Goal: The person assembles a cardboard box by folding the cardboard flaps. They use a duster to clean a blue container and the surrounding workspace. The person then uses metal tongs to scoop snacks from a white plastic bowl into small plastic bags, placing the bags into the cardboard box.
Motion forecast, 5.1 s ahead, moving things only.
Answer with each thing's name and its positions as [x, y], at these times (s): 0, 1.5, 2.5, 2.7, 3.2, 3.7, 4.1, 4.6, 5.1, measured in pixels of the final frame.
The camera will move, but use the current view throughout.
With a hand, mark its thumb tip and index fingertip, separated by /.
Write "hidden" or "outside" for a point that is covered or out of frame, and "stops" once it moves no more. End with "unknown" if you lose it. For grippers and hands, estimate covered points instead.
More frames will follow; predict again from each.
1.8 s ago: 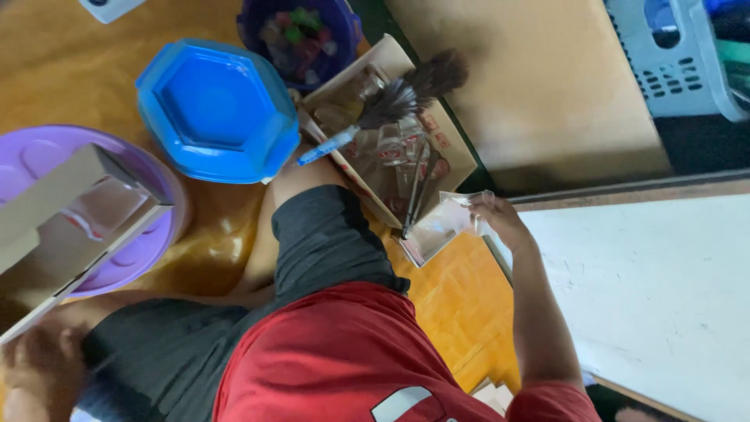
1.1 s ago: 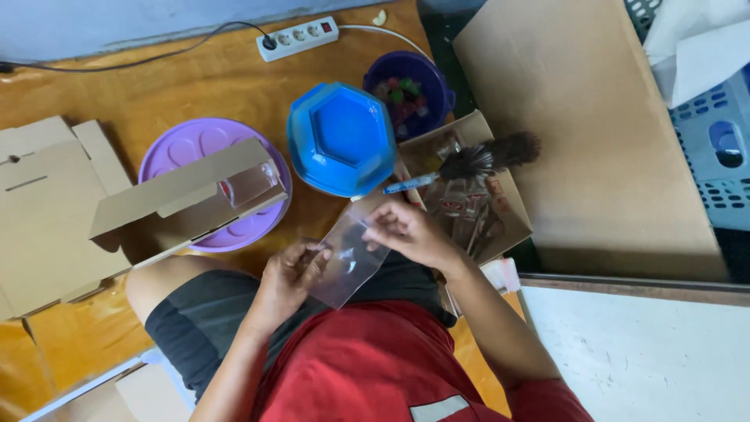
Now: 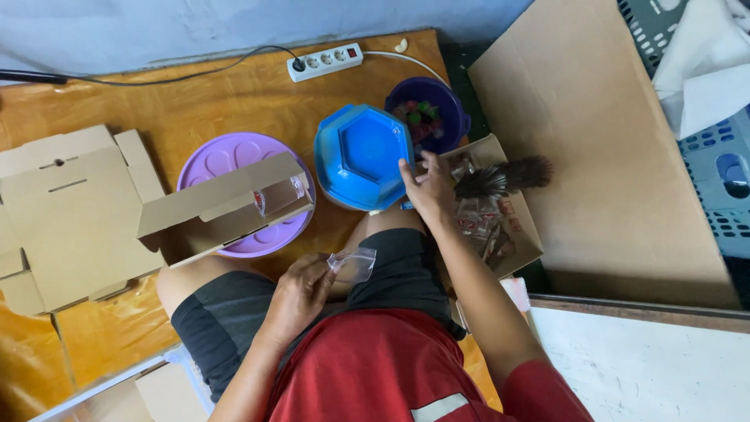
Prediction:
small clear plastic bag: [353, 264] [343, 265] [364, 249] [360, 251] [344, 254] [342, 233] [349, 240] [348, 233] [341, 165]
blue hexagonal lid: [363, 157] [467, 171] stops
metal tongs: [489, 248] [489, 248] [489, 248] [489, 248] [489, 248] [489, 248] [483, 247] [505, 258] [433, 196]
left hand: [339, 267]/[335, 275] [326, 282]/[324, 268] [352, 260]/[342, 266] [353, 267]/[343, 262] [328, 257]/[325, 252] [322, 249]/[326, 243] [330, 255]/[344, 239] [333, 249]/[342, 233] [334, 180]/[337, 168]
right hand: [400, 162]/[420, 158] [502, 171]/[510, 187] [367, 257]/[365, 235] [367, 257]/[368, 252] [353, 265]/[357, 267] [447, 252]/[468, 249] [467, 275]/[476, 276] [518, 286]/[527, 293] [467, 243]/[471, 216]

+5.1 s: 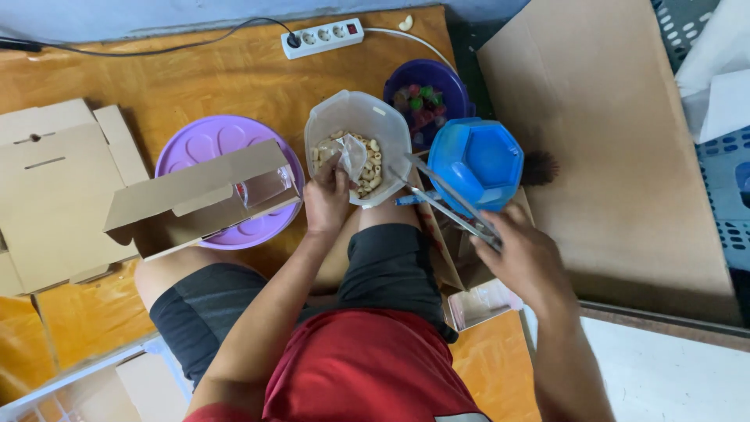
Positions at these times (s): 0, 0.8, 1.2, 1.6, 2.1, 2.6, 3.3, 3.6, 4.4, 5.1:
metal tongs: [448, 202] [371, 169] [367, 170] [369, 175] [365, 182] [355, 200] [373, 186] [363, 185] [365, 179] [366, 174]
left hand: [339, 171]/[342, 158] [327, 166]/[328, 152] [327, 167]/[328, 152] [327, 168]/[329, 154] [327, 169]/[328, 156] [329, 170]/[328, 156] [326, 170]/[326, 156] [327, 172]/[327, 159] stops
right hand: [476, 244]/[482, 216] [389, 188]/[398, 181] [388, 193]/[397, 182] [390, 193]/[401, 185] [391, 196]/[398, 185] [432, 230]/[428, 207] [401, 195]/[407, 184] [398, 189]/[405, 175] [392, 193]/[401, 181] [389, 194]/[398, 183]

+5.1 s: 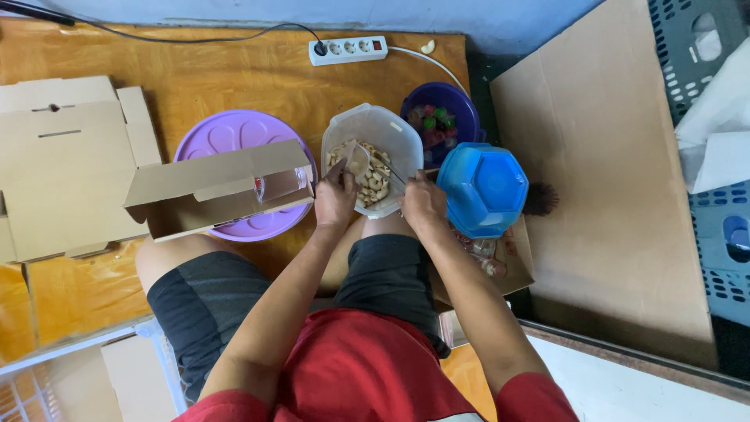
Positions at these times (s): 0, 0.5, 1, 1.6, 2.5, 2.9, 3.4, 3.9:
metal tongs: [397, 177] [419, 192] [424, 184] [385, 173] [428, 185] [419, 198] [396, 183] [390, 178]
right hand: [403, 200]/[412, 190] [445, 235]/[448, 212] [444, 227]/[452, 204] [401, 191]/[404, 182] [451, 227]/[455, 205] [441, 237]/[447, 214] [409, 200]/[414, 191] [401, 190]/[408, 181]

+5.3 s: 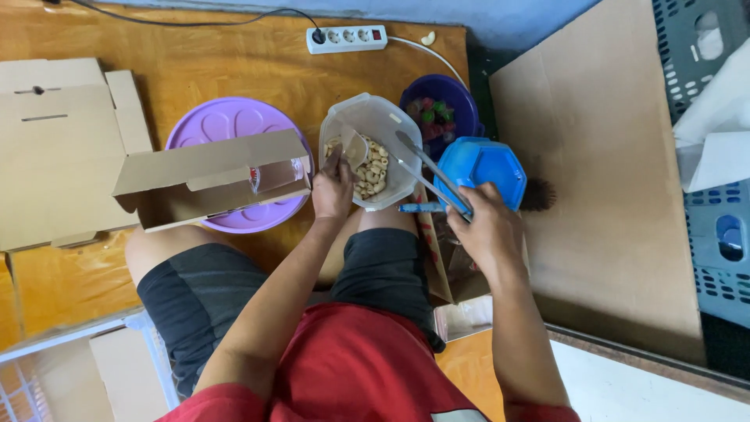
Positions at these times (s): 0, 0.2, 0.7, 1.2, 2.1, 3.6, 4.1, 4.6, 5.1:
metal tongs: [432, 176] [403, 183] [380, 177] [399, 170] [393, 159] [412, 177] [395, 177] stops
right hand: [448, 214]/[457, 194] [413, 203]/[421, 189] [386, 189]/[400, 174] [406, 186]/[418, 178] [400, 174]/[409, 167] [429, 203]/[433, 186] [410, 187]/[410, 182] stops

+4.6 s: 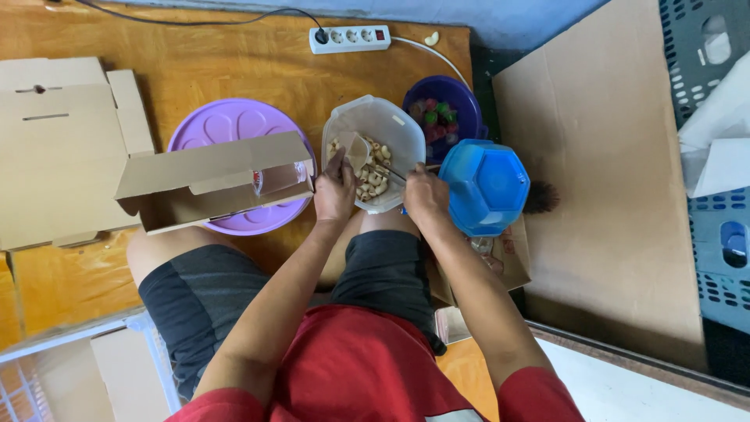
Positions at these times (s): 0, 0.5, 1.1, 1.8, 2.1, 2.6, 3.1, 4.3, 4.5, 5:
metal tongs: [391, 175] [394, 175] [429, 188] [410, 176] [392, 171] [411, 179] [418, 191] [379, 175] stops
right hand: [411, 190]/[413, 184] [412, 193]/[416, 184] [454, 227]/[459, 208] [423, 198]/[431, 185] [405, 189]/[412, 182] [424, 198]/[431, 186] [444, 228]/[449, 208] [394, 192]/[403, 183] [397, 190]/[405, 182] [398, 187]/[407, 182]

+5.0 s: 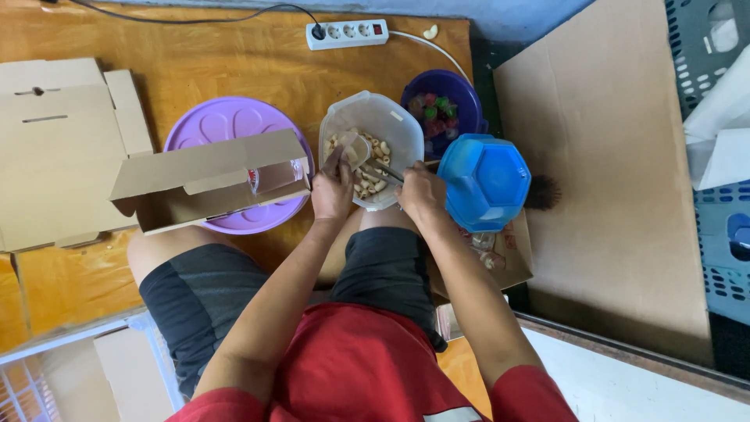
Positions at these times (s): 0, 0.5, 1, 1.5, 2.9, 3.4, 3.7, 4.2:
small clear plastic bag: [355, 149] [356, 148] [356, 148] [360, 150] [362, 157] [367, 157] [393, 146] [356, 166]
metal tongs: [384, 175] [383, 174] [409, 176] [436, 174] [411, 206] [439, 189] [463, 163] [401, 178]
left hand: [345, 163]/[344, 148] [347, 162]/[345, 149] [347, 162]/[346, 149] [349, 162]/[348, 149] [354, 161]/[351, 149] [353, 160]/[354, 150] [366, 146]/[379, 139] [332, 175]/[347, 158]
right hand: [399, 188]/[408, 183] [398, 187]/[407, 183] [425, 196]/[433, 185] [461, 215]/[465, 197] [428, 246]/[436, 231] [455, 240]/[467, 220] [474, 227]/[481, 209] [413, 205]/[422, 189]

